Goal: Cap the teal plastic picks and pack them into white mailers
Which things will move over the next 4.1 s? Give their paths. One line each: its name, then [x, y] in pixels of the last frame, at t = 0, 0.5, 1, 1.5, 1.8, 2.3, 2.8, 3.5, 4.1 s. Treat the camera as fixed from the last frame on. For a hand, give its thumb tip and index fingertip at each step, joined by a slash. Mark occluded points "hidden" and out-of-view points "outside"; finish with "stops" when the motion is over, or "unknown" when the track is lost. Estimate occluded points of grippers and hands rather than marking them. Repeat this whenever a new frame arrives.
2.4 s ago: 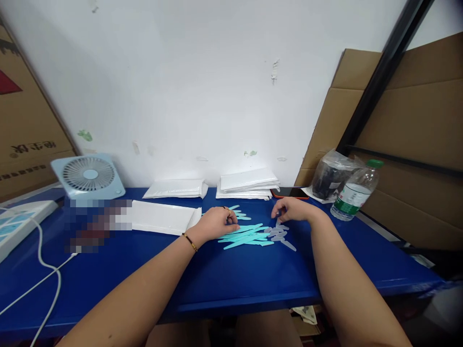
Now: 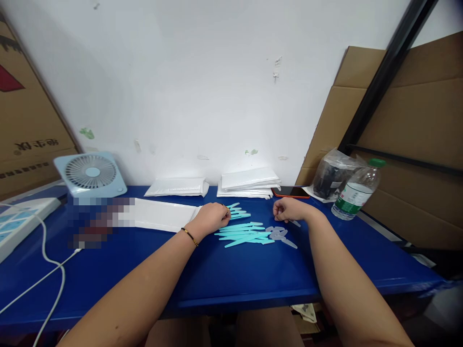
clear plastic cap: [277, 219] [290, 220] [257, 217] [250, 218] [251, 220] [256, 215] stops
right hand: [279, 219]/[277, 217] [293, 225]/[292, 222] [259, 217]/[260, 214] [252, 219]/[251, 217] [255, 216]/[254, 214] [262, 216]/[261, 217] stops

